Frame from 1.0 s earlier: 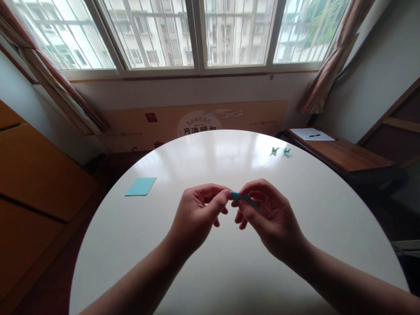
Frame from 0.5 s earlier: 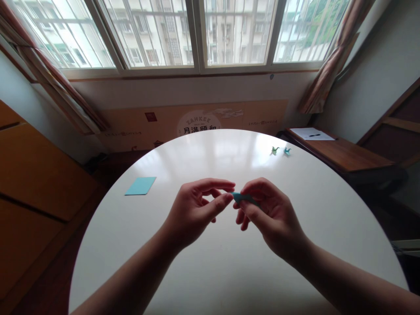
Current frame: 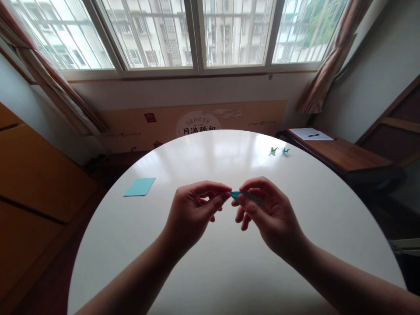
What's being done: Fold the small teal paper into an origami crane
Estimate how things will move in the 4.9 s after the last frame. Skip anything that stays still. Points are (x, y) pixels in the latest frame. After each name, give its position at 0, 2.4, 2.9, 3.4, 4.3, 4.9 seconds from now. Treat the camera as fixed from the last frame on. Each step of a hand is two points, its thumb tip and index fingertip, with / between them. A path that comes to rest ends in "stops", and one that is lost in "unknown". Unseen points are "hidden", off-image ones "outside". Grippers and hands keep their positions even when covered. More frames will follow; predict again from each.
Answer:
partly folded teal origami paper: (240, 196) (218, 192) (214, 190) (219, 192) (229, 196) (236, 198)
left hand: (230, 197)/(232, 193) (217, 186)/(217, 192) (215, 185)/(214, 183) (218, 187)/(217, 185) (229, 189)/(231, 197) (235, 198)/(236, 205)

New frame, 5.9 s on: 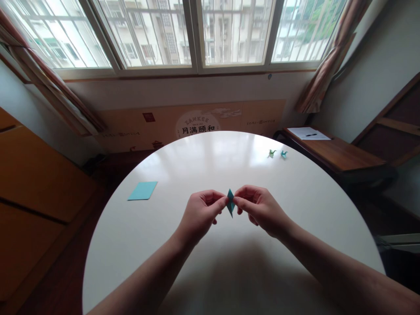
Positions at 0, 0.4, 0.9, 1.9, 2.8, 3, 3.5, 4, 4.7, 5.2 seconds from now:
partly folded teal origami paper: (230, 203) (227, 205) (231, 197) (228, 189) (230, 196) (233, 193) (233, 194) (235, 193) (235, 194) (232, 200)
right hand: (231, 199)/(233, 203) (229, 203)/(230, 208) (234, 196)/(233, 200) (229, 202)/(230, 206) (229, 207)/(225, 199) (232, 201)/(230, 198) stops

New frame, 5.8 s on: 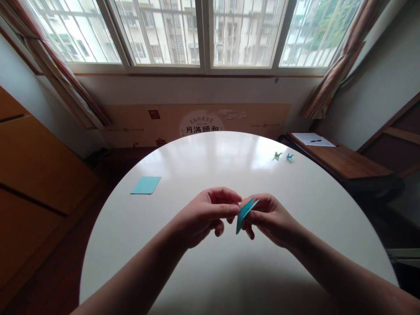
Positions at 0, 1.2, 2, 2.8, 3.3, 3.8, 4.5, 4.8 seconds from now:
partly folded teal origami paper: (245, 213) (244, 193) (245, 196) (242, 199) (242, 199) (244, 198) (238, 207) (242, 203)
left hand: (243, 211)/(239, 205) (241, 203)/(242, 206) (243, 201)/(243, 203) (247, 201)/(235, 201) (245, 203)/(237, 202) (243, 205)/(243, 210) (239, 205)/(238, 210) (241, 199)/(239, 206)
right hand: (245, 215)/(240, 219) (242, 202)/(238, 198) (242, 201)/(239, 203) (243, 201)/(236, 204) (241, 202)/(235, 203) (242, 202)/(240, 204) (236, 209)/(237, 216) (240, 202)/(240, 209)

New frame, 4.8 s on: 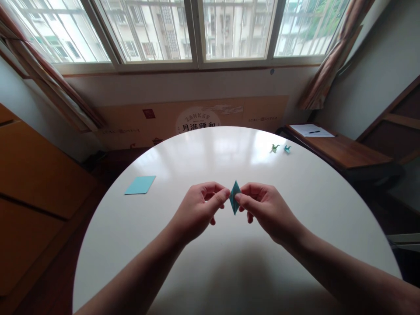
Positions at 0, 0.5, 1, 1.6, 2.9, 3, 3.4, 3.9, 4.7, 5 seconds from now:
partly folded teal origami paper: (235, 198) (235, 196) (232, 203) (232, 191) (228, 194) (228, 194) (229, 194) (232, 193) (233, 192) (230, 190)
left hand: (233, 194)/(233, 201) (234, 205)/(233, 213) (230, 197)/(230, 206) (229, 189)/(230, 196) (231, 195)/(230, 202) (231, 195)/(230, 202) (236, 198)/(234, 200) (233, 195)/(238, 197) (234, 197)/(237, 197) (232, 192)/(235, 197)
right hand: (232, 197)/(234, 204) (233, 196)/(236, 205) (229, 201)/(235, 211) (230, 194)/(230, 199) (233, 198)/(230, 197) (233, 198)/(230, 196) (233, 202)/(231, 195) (235, 197)/(235, 191) (237, 196)/(239, 186) (234, 197)/(234, 193)

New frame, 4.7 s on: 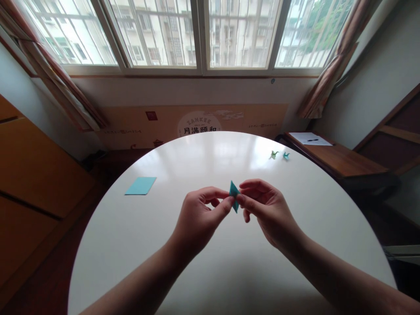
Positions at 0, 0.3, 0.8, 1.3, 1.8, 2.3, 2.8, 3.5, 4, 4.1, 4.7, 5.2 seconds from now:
partly folded teal origami paper: (234, 195) (231, 193) (233, 194) (228, 195) (226, 202) (233, 198) (229, 199) (230, 204) (229, 206) (229, 206) (228, 203) (229, 199)
left hand: (235, 200)/(238, 200) (233, 195)/(235, 200) (236, 199)/(237, 196) (232, 200)/(233, 204) (230, 202)/(229, 207) (228, 192)/(232, 197) (233, 199)/(229, 206) (234, 205)/(231, 212) (232, 209)/(230, 215) (232, 208)/(231, 214) (232, 204)/(230, 210) (232, 200)/(231, 202)
right hand: (237, 199)/(239, 190) (235, 200)/(235, 196) (234, 198)/(230, 201) (228, 208)/(224, 207) (226, 210)/(226, 215) (232, 201)/(236, 211) (233, 195)/(233, 206) (230, 200)/(226, 200) (229, 202)/(226, 204) (229, 202)/(227, 204) (233, 196)/(229, 202) (229, 202)/(228, 203)

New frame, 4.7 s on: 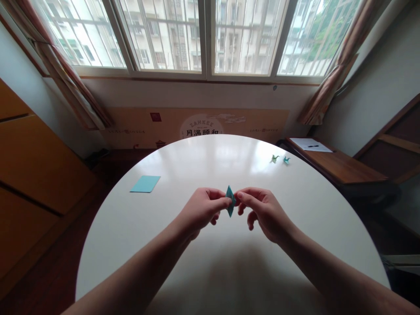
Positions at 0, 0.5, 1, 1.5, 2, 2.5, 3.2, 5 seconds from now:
left hand: (234, 203)/(233, 208) (234, 199)/(233, 201) (233, 196)/(232, 202) (234, 200)/(232, 206) (228, 191)/(230, 204) (231, 194)/(230, 202) (232, 195)/(230, 202) (236, 196)/(232, 204)
right hand: (235, 195)/(231, 201) (232, 200)/(230, 201) (228, 202)/(229, 208) (232, 201)/(233, 211) (232, 201)/(231, 211) (232, 199)/(231, 209) (231, 204)/(230, 203) (232, 196)/(230, 204)

